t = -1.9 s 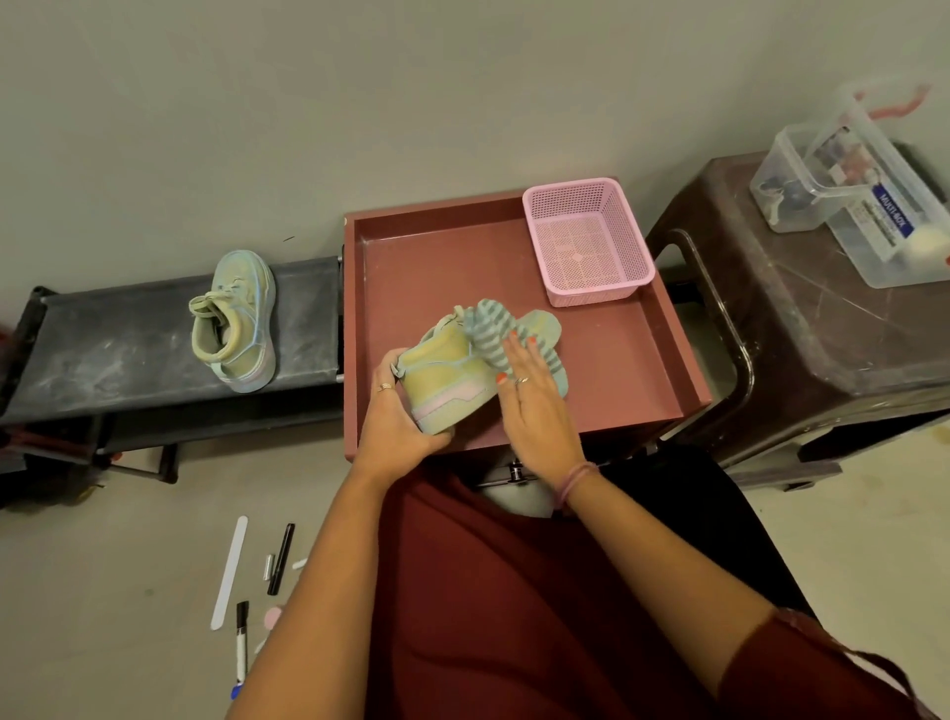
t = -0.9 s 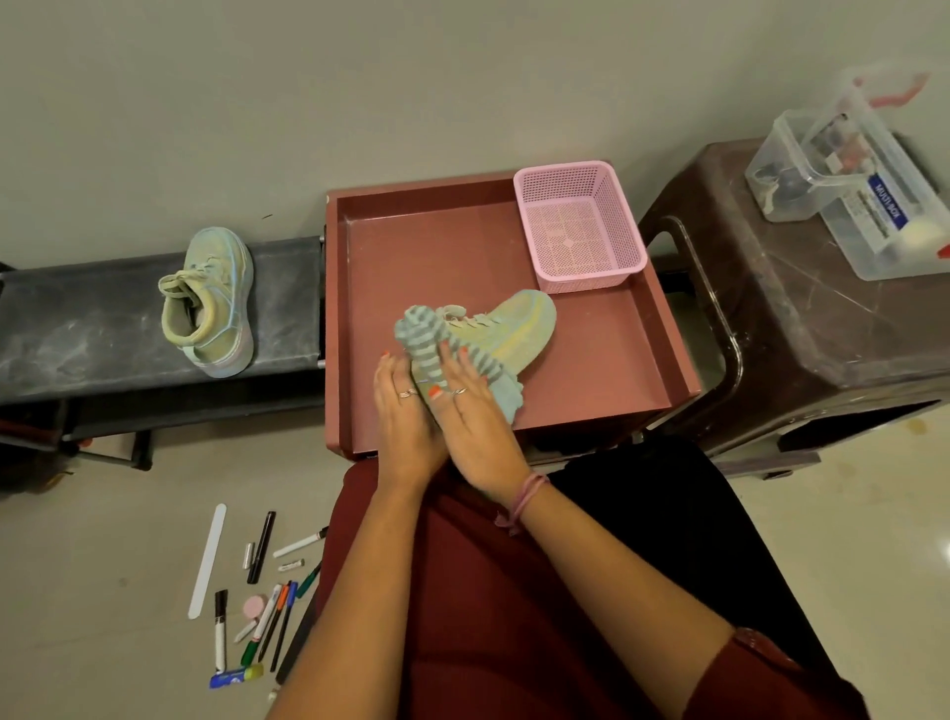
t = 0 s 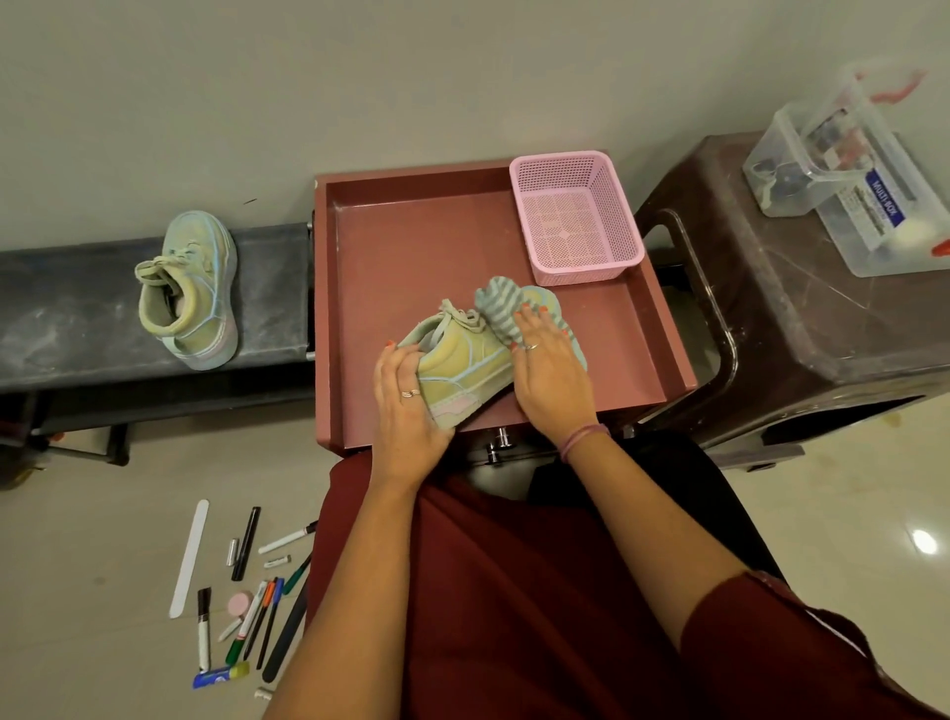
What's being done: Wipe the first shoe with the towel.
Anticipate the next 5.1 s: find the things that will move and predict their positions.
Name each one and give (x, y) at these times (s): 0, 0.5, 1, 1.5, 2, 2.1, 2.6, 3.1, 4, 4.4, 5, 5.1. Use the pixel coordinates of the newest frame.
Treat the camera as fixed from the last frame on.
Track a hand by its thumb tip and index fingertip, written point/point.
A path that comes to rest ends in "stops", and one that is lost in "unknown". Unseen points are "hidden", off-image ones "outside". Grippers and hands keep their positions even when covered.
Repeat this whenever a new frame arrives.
green striped towel: (525, 316) (488, 370) (610, 351) (572, 347) (555, 346) (532, 332) (570, 344) (563, 376) (551, 376) (568, 365) (565, 377) (527, 410)
left hand: (463, 399)/(418, 349) (448, 407)/(403, 339) (411, 415)/(408, 332) (456, 387)/(443, 341) (454, 389)/(442, 345) (455, 388)/(442, 344) (454, 386)/(442, 346) (453, 382)/(443, 349) stops
right hand: (519, 346)/(519, 313) (512, 396)/(487, 378) (629, 318)/(627, 311) (548, 386)/(532, 373) (553, 365)/(536, 330) (534, 395)/(517, 358) (566, 365)/(547, 324) (543, 404)/(543, 344) (547, 398)/(556, 340) (549, 400)/(556, 335) (529, 410)/(560, 347) (512, 432)/(540, 371)

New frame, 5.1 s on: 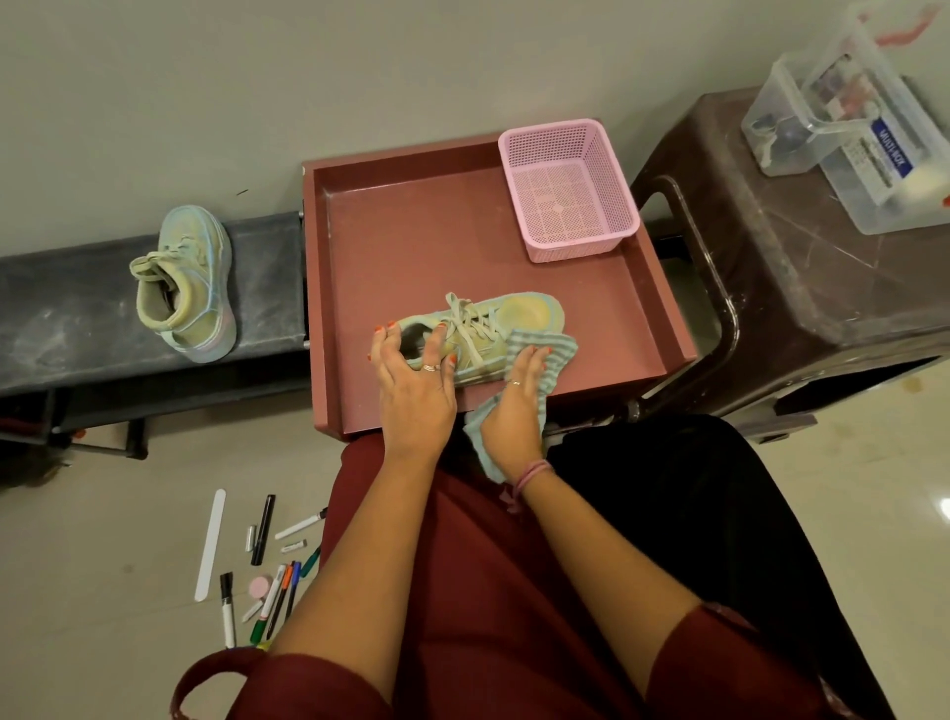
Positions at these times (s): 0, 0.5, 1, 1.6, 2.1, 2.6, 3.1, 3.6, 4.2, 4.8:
pale green and yellow sneaker: (475, 336) (476, 338) (476, 335) (474, 339) (471, 339) (470, 338) (470, 337) (452, 331) (433, 324) (419, 321)
green striped towel: (522, 389) (565, 333) (481, 393) (562, 332) (551, 329) (563, 314) (562, 344) (556, 346) (519, 396) (468, 349)
left hand: (444, 360)/(436, 332) (442, 361)/(435, 332) (442, 359)/(435, 332) (442, 363)/(435, 334) (440, 362)/(434, 334) (442, 365)/(436, 335) (425, 348)/(426, 318) (505, 382)/(470, 376) (466, 376)/(444, 356) (440, 378)/(424, 357)
right hand: (509, 411)/(535, 349) (557, 327)/(533, 281) (464, 433)/(476, 367) (540, 364)/(506, 325) (558, 313)/(548, 301) (563, 327)/(548, 321) (567, 340)/(545, 298) (554, 339)/(529, 297) (526, 395)/(501, 335) (492, 400)/(451, 345)

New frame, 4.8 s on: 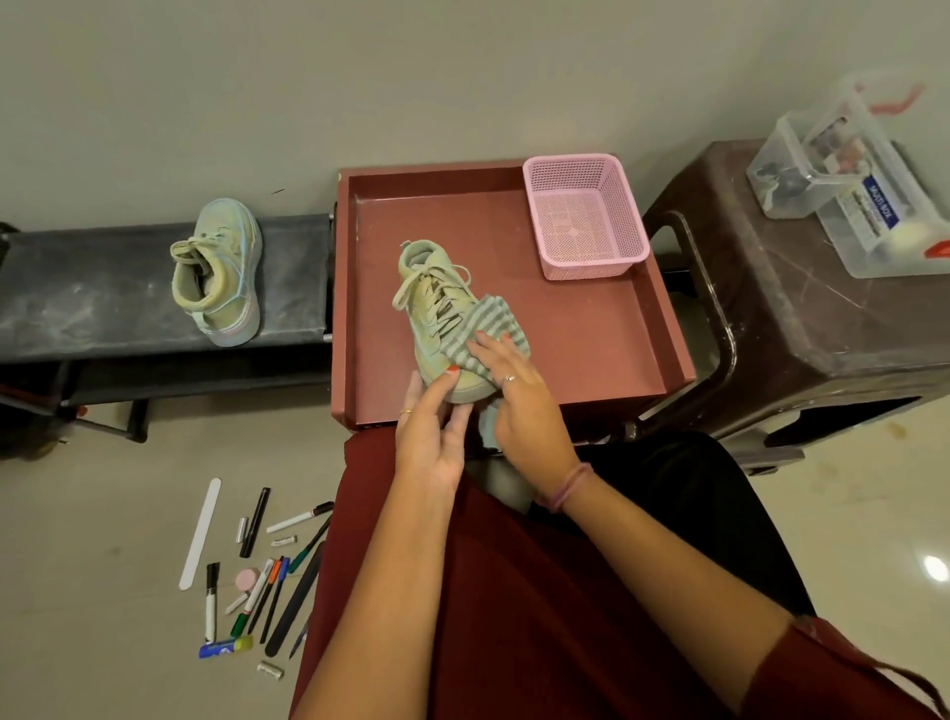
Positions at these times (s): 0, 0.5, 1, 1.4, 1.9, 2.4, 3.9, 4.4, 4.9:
pale green and yellow sneaker: (444, 319) (446, 319) (457, 331) (462, 320) (458, 325) (456, 324) (456, 314) (468, 328) (467, 334)
green striped towel: (487, 349) (474, 352) (485, 318) (477, 350) (480, 282) (477, 284) (502, 386) (516, 277) (483, 318)
left hand: (459, 374)/(444, 354) (441, 372)/(446, 364) (450, 385)/(461, 379) (440, 358)/(457, 352) (473, 371)/(456, 371) (474, 373)/(452, 367) (435, 355)/(408, 357) (447, 372)/(406, 355) (447, 374)/(409, 359)
right hand: (505, 399)/(472, 344) (497, 411)/(449, 355) (519, 368)/(480, 301) (519, 405)/(462, 347) (499, 337)/(464, 281) (499, 327)/(459, 273) (527, 369)/(494, 316) (533, 295)/(505, 262) (501, 365)/(481, 309)

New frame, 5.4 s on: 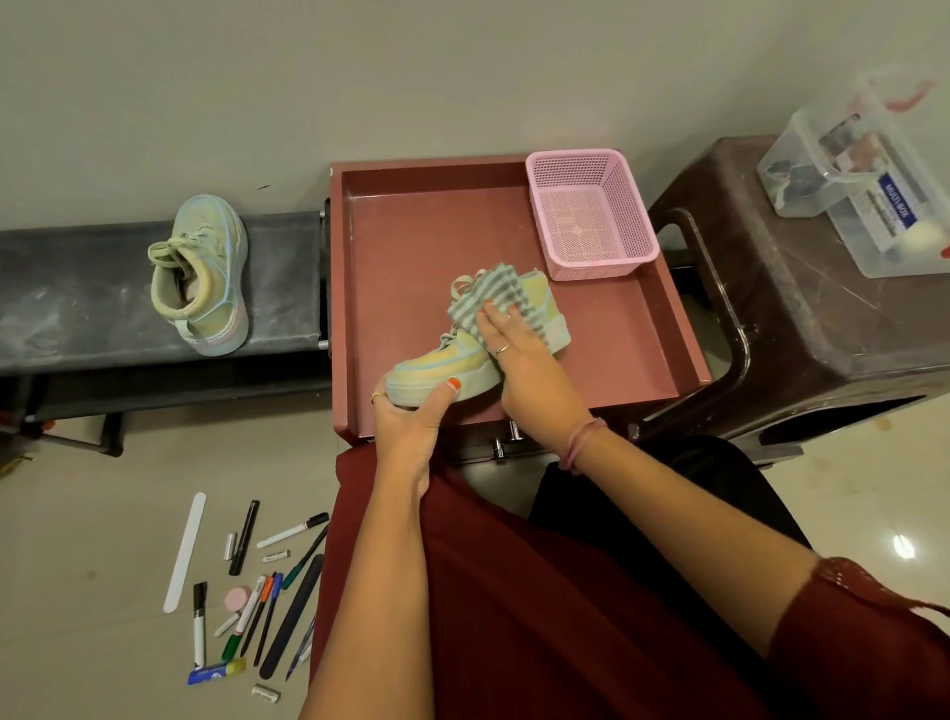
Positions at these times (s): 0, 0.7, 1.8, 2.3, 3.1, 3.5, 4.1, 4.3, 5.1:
pale green and yellow sneaker: (481, 341) (483, 341) (477, 330) (481, 328) (477, 333) (477, 332) (478, 332) (478, 330) (475, 323)
green striped towel: (499, 310) (536, 295) (483, 378) (558, 310) (529, 302) (531, 270) (507, 313) (482, 341) (557, 313)
left hand: (462, 385)/(414, 365) (459, 387)/(421, 366) (439, 371)/(430, 370) (450, 376)/(437, 366) (456, 374)/(428, 363) (457, 377)/(421, 365) (455, 373)/(426, 365) (454, 372)/(431, 365) (447, 368)/(424, 369)
right hand: (521, 369)/(484, 305) (514, 329)/(504, 268) (503, 427)/(474, 356) (558, 324)/(540, 276) (523, 351)/(489, 283) (523, 299)/(507, 253) (497, 393)/(477, 315) (508, 392)/(475, 329) (567, 360)/(554, 297)

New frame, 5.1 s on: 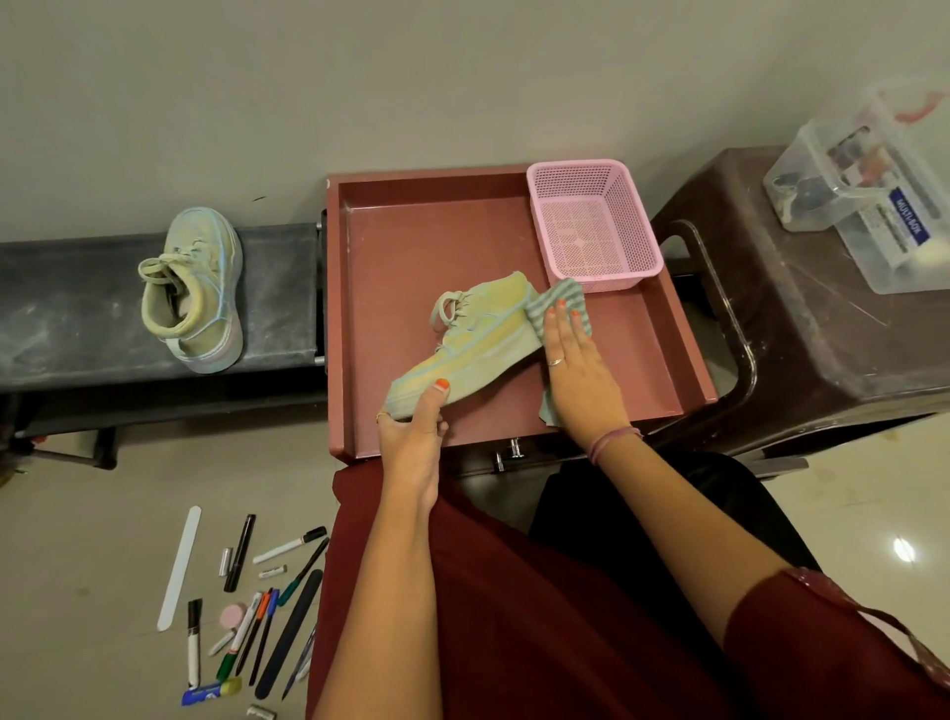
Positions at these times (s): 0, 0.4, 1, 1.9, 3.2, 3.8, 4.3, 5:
green striped towel: (560, 330) (478, 370) (470, 323) (558, 319) (527, 345) (578, 391) (572, 377) (558, 319)
left hand: (447, 389)/(423, 388) (448, 383)/(432, 378) (443, 370)/(425, 364) (428, 366)/(418, 365) (420, 378)/(396, 379) (430, 373)/(368, 351) (480, 350)/(442, 314) (481, 387)/(451, 348)
right hand: (570, 378)/(556, 313) (496, 419)/(456, 355) (505, 374)/(464, 319) (560, 344)/(541, 280) (537, 398)/(511, 327) (577, 375)/(559, 311) (576, 382)/(568, 314) (523, 326)/(508, 281)

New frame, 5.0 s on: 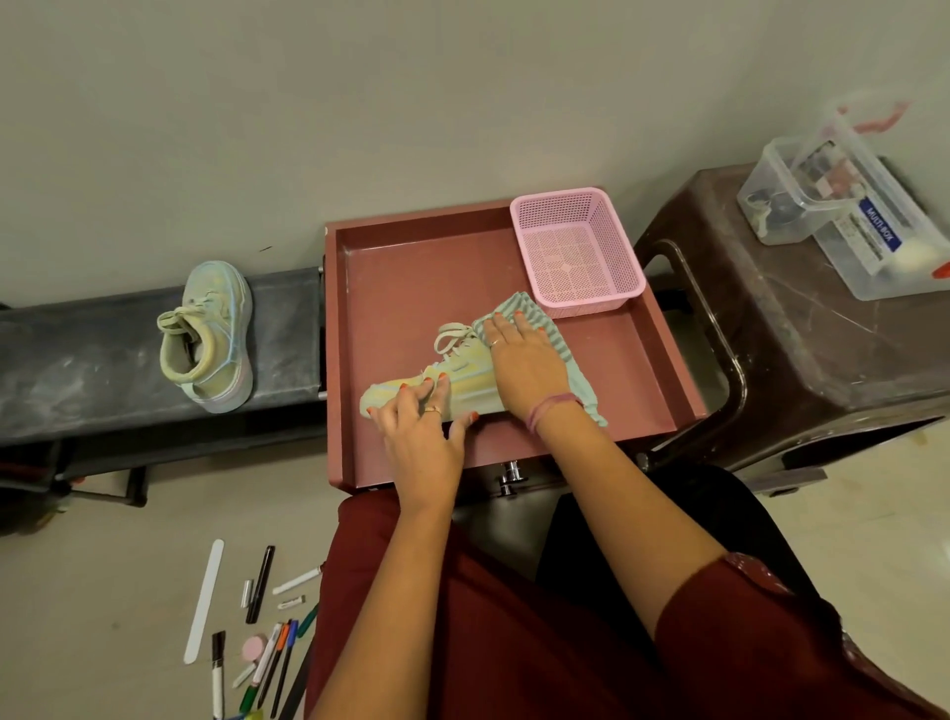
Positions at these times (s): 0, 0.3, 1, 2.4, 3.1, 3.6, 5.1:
pale green and yellow sneaker: (469, 379) (468, 385) (472, 383) (466, 380) (468, 382) (473, 379) (539, 367)
green striped towel: (540, 344) (518, 373) (562, 361) (518, 377) (434, 370) (563, 388) (627, 406)
left hand: (470, 414)/(440, 378) (464, 428)/(441, 393) (466, 425)/(440, 391) (440, 402)/(356, 382) (422, 421)/(363, 379) (443, 406)/(366, 372) (554, 432)/(539, 321)
right hand: (507, 353)/(491, 311) (490, 420)/(478, 367) (550, 395)/(540, 340) (502, 429)/(470, 367) (424, 419)/(371, 384) (559, 435)/(540, 367) (609, 393)/(575, 327)

